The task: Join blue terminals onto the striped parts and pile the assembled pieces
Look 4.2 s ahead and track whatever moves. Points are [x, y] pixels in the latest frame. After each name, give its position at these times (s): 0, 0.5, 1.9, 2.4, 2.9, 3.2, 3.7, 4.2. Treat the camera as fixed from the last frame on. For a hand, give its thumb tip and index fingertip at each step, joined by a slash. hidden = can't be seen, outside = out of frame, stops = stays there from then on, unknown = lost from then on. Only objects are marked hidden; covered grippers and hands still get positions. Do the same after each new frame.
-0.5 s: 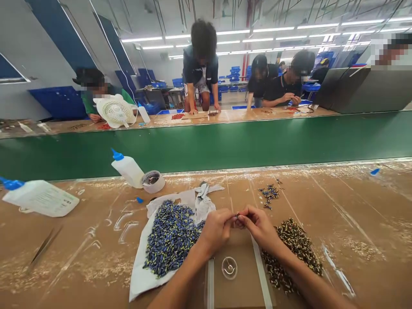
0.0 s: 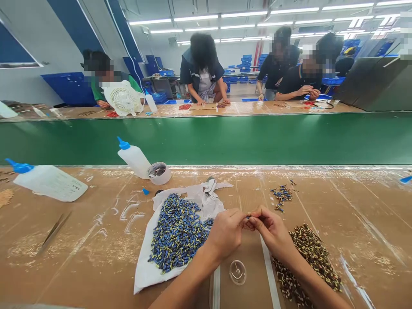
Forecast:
wooden toothpick: [237, 270] [237, 270] [237, 270] [237, 270] [240, 263] [239, 260] [243, 264] [254, 219]
assembled blue and striped piece: [248, 216] [289, 186] hidden hidden hidden hidden hidden hidden
small blue terminal: hidden hidden [223, 204] [239, 222] [242, 221] [244, 220] [245, 223] [248, 226]
left hand: [244, 220]/[248, 227] [190, 209]/[191, 204] [223, 209]/[226, 204] [240, 223]/[235, 223] [242, 222]/[241, 226] [243, 222]/[245, 223] [245, 225]/[247, 225] [248, 229]/[250, 229]
right hand: [250, 218]/[251, 224] [289, 189]/[288, 192] [276, 207]/[271, 204] [247, 253]/[245, 254] [237, 260]/[237, 262] [241, 262]/[242, 264] [245, 253]/[247, 258] [262, 217]/[262, 216]

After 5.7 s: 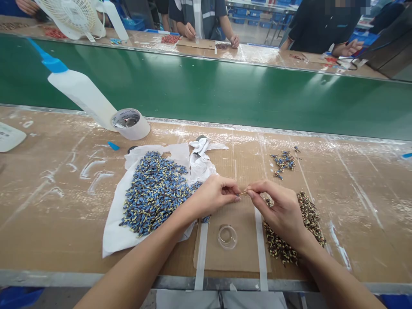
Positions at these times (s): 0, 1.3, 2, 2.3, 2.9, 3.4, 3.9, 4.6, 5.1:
wooden toothpick: [245, 192] [227, 232] stops
small blue terminal: [239, 196] [240, 194] [238, 186] [238, 186] [243, 184] [246, 188] [247, 193] [246, 196] [246, 191]
brown and yellow striped part: hidden hidden hidden [262, 191] [257, 185] [251, 187] [250, 190] [248, 194] [251, 189]
left hand: [240, 199]/[240, 202] [238, 196]/[240, 196] [238, 191]/[240, 188] [238, 190]/[240, 188] [241, 187]/[245, 188] [245, 190]/[244, 193] [244, 192]/[246, 196] [241, 194]/[241, 201] [244, 193]/[244, 198]
right hand: [252, 196]/[249, 198] [279, 196]/[273, 197] [270, 194]/[264, 195] [270, 193]/[264, 195] [260, 188]/[256, 186] [253, 191]/[253, 190] [253, 195]/[253, 199] [250, 198]/[252, 203] [252, 193]/[251, 192]

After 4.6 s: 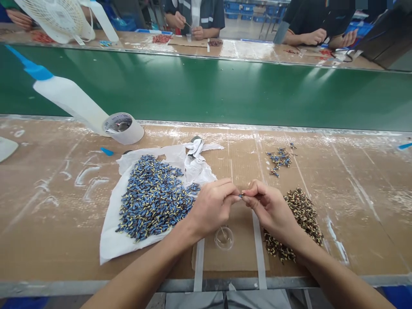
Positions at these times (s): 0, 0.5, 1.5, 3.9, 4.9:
small blue terminal: [241, 197] [241, 191] [241, 199] hidden [228, 195]
brown and yellow striped part: [243, 194] [245, 189] [242, 196] hidden [231, 192]
left hand: [236, 195]/[237, 202] [239, 194]/[239, 198] [232, 199]/[232, 210] unknown
right hand: [245, 198]/[248, 203] [247, 193]/[246, 192] [244, 199]/[249, 206] unknown

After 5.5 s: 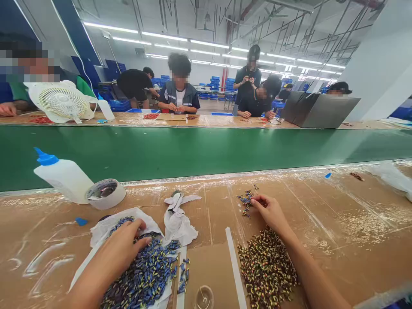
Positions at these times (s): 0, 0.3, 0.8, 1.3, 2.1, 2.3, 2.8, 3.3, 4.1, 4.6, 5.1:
wooden toothpick: [203, 297] [203, 297] [203, 297] [203, 297] [203, 297] [203, 297] [206, 301] [209, 299] [210, 297] [210, 301] [223, 247]
small blue terminal: hidden hidden hidden [154, 246] [197, 241] [205, 244] [212, 240] [211, 242] [213, 243] [216, 249] [220, 254]
left hand: [148, 235]/[145, 234] [146, 240]/[144, 233] [151, 247]/[149, 253] [151, 251]/[152, 252] [197, 244]/[194, 246] [206, 248]/[205, 242] [208, 243]/[217, 242] [207, 244]/[213, 240] [210, 245]/[214, 248] [216, 250]/[216, 250] [222, 258]/[220, 258]
right hand: [251, 201]/[250, 204] [255, 199]/[254, 197] [257, 198]/[256, 195] [252, 208]/[251, 206] [215, 273]/[214, 276] [216, 260]/[221, 270] [205, 304]/[206, 301] [213, 295]/[215, 299] [214, 292]/[216, 297] [214, 299]/[214, 305] [230, 243]/[229, 243]

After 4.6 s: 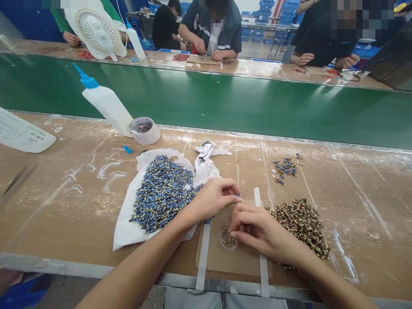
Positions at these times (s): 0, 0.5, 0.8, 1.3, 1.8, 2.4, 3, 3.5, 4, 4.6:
wooden toothpick: [230, 235] [250, 199] [249, 197] [248, 196] [247, 197] [246, 198] [230, 233] [226, 237] stops
left hand: [240, 200]/[240, 199] [245, 207]/[242, 206] [246, 207]/[242, 206] [246, 207]/[241, 206] [246, 207]/[241, 206] [246, 207]/[240, 207] [238, 196]/[237, 197] [238, 192]/[235, 193] stops
right hand: [234, 235]/[235, 239] [260, 198]/[258, 197] [259, 195]/[258, 194] [257, 196]/[256, 194] [254, 198]/[253, 197] [254, 202]/[252, 202] [242, 228]/[230, 216] [291, 194]/[288, 196] [284, 207]/[283, 210] [273, 189]/[266, 182]

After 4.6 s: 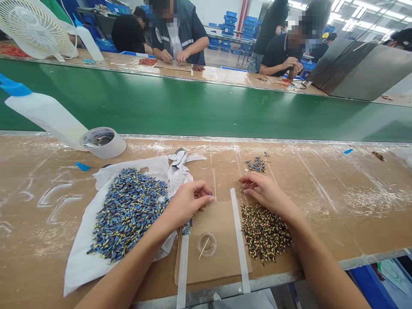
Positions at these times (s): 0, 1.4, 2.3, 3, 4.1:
small blue terminal: [214, 198] [220, 196] [220, 199] [219, 207] [221, 199]
brown and yellow striped part: [243, 186] [228, 191] [222, 196] [221, 204] [224, 197]
left hand: [214, 198]/[211, 199] [220, 199]/[222, 200] [218, 199]/[217, 202] [215, 206]/[215, 212] [219, 200]/[222, 204]
right hand: [247, 189]/[240, 184] [230, 192]/[230, 191] [225, 199]/[226, 202] [224, 206]/[230, 211] [227, 201]/[228, 201]

